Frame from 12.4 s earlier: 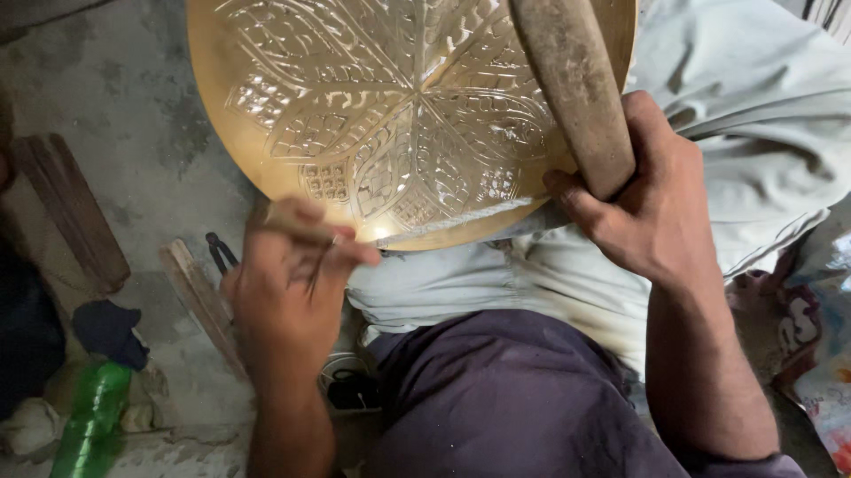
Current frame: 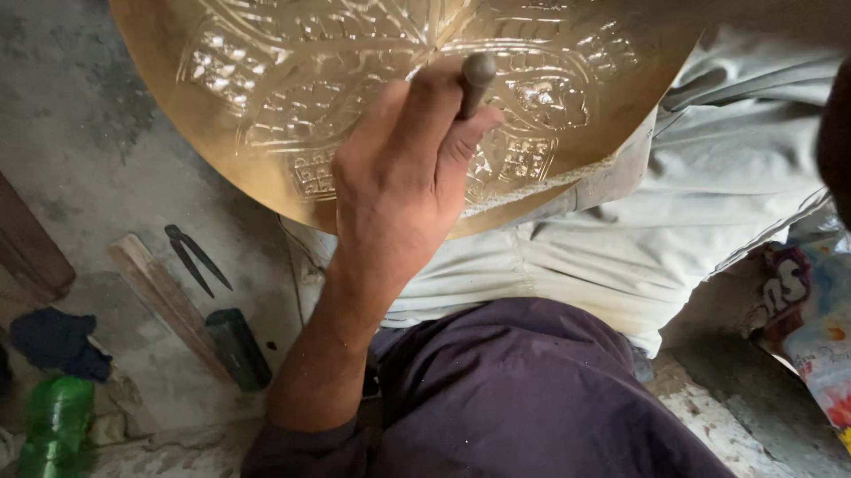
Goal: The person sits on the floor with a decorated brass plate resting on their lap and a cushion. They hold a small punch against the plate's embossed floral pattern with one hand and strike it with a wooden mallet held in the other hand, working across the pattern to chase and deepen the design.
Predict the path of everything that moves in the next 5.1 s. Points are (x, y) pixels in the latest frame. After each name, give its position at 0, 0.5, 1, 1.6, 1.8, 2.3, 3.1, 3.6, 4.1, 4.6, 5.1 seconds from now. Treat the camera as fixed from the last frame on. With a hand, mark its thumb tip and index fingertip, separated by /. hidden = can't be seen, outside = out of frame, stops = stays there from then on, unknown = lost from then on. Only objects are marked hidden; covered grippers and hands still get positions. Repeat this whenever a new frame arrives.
small metal punch: (473, 88) (459, 80) (447, 97) (438, 100) (438, 123) (432, 109) (422, 107) (423, 117) (417, 112) (405, 140) (405, 125)
left hand: (495, 117)/(469, 82) (487, 109)/(455, 84) (479, 123)/(449, 82) (474, 129)/(430, 91) (473, 140)/(433, 100) (464, 132)/(438, 110) (464, 128)/(423, 126) (464, 133)/(422, 128) (466, 134)/(425, 122) (455, 151)/(400, 120) (456, 139)/(412, 125)

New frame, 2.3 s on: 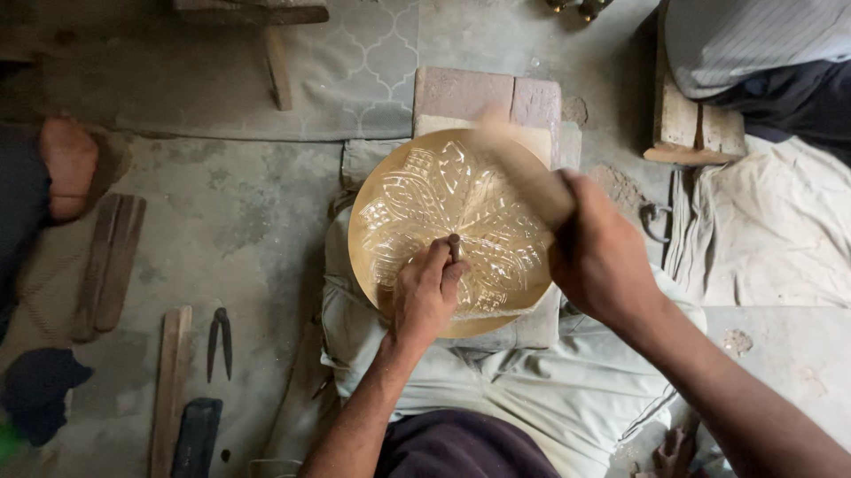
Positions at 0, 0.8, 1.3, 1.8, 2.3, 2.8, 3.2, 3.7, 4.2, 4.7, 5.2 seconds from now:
small metal punch: (455, 248) (450, 248) (450, 252) (447, 251) (440, 258) stops
wooden mallet stick: (545, 193) (535, 180) (525, 209) (518, 185) (540, 226) (521, 213) (507, 197) (508, 223) (507, 228) (532, 194) (512, 190)
left hand: (466, 259)/(457, 250) (466, 260)/(448, 256) (465, 262)/(448, 257) (466, 264)/(449, 257) (460, 267)/(440, 251) (461, 266)/(442, 258) (460, 270)/(444, 265) (459, 267)/(440, 264) (457, 267)/(440, 265) stops
right hand: (563, 233)/(557, 185) (565, 221)/(557, 174) (565, 228)/(549, 185) (546, 222)/(529, 186) (559, 226)/(555, 202) (560, 224)/(544, 192) (559, 234)/(537, 197) (556, 228)/(530, 199) (545, 223)/(523, 189) (546, 229)/(545, 192) (553, 227)/(541, 187)

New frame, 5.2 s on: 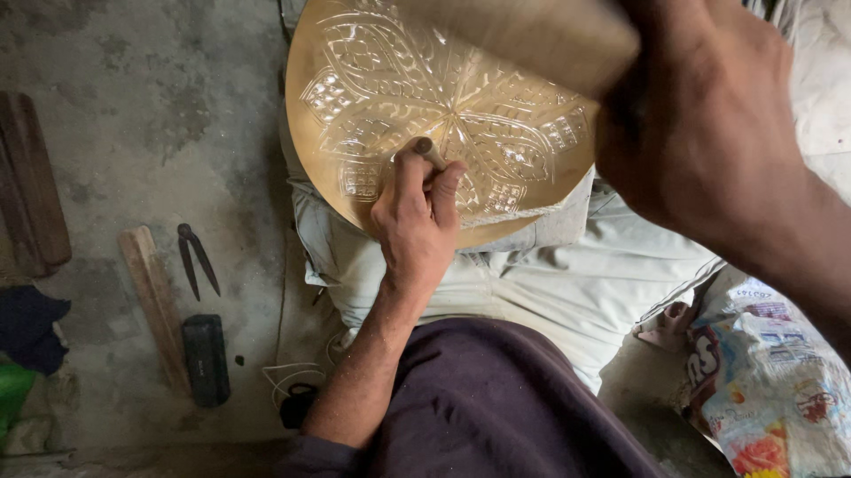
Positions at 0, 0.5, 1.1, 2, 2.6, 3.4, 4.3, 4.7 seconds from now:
small metal punch: (432, 155) (431, 155) (430, 155) (432, 156) (430, 161) (443, 155) (482, 139) (502, 147)
wooden mallet stick: (552, 33) (545, 62) (592, 41) (552, 84) (541, 73) (550, 71) (635, 138) (724, 112)
left hand: (462, 166)/(436, 173) (459, 167)/(435, 162) (457, 167)/(433, 157) (460, 167)/(436, 173) (460, 173)/(425, 150) (474, 169)/(451, 156) (500, 167)/(486, 135) (491, 166)/(506, 136)
right hand: (617, 97)/(609, 22) (626, 91)/(594, 57) (613, 88)/(597, 73) (643, 95)/(607, 68) (650, 109)/(633, 50) (645, 122)/(626, 58) (692, 167)/(687, 125) (678, 181)/(705, 120)

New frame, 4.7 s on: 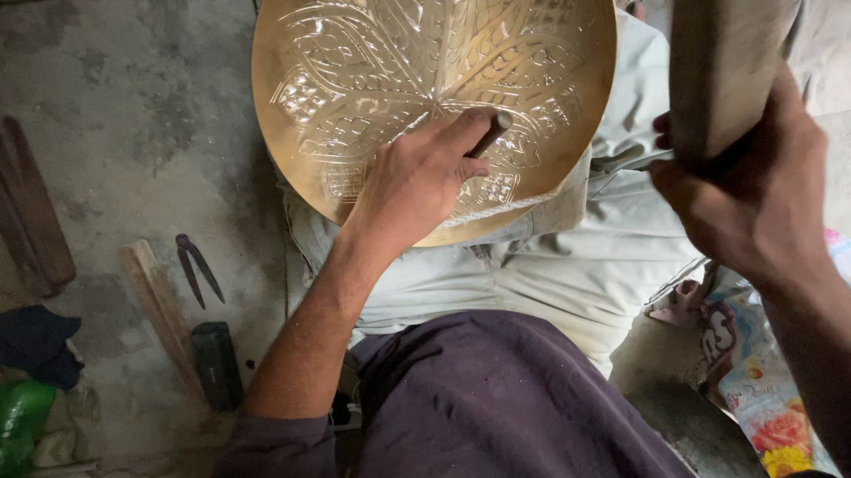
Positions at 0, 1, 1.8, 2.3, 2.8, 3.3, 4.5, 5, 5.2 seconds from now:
small metal punch: (488, 135) (427, 161) (277, 260) (417, 137) (489, 115) (496, 118) (433, 139) (408, 139) (408, 137)
wooden mallet stick: (725, 80) (525, 116) (606, 180) (652, 170) (730, 95) (698, 59) (649, 33) (537, 59) (530, 53)
left hand: (478, 156)/(491, 123) (451, 169)/(426, 163) (316, 251)/(286, 249) (437, 161)/(417, 121) (483, 142)/(491, 106) (490, 145)/(496, 103) (455, 151)/(433, 139) (441, 149)/(418, 140) (443, 145)/(419, 144)
right hand: (678, 159)/(705, 90) (612, 118)/(580, 75) (601, 183)/(568, 128) (630, 236)/(667, 183) (659, 181)/(710, 140) (670, 136)/(674, 90) (673, 92)/(668, 57) (676, 108)/(668, 71) (672, 106)/(663, 69)

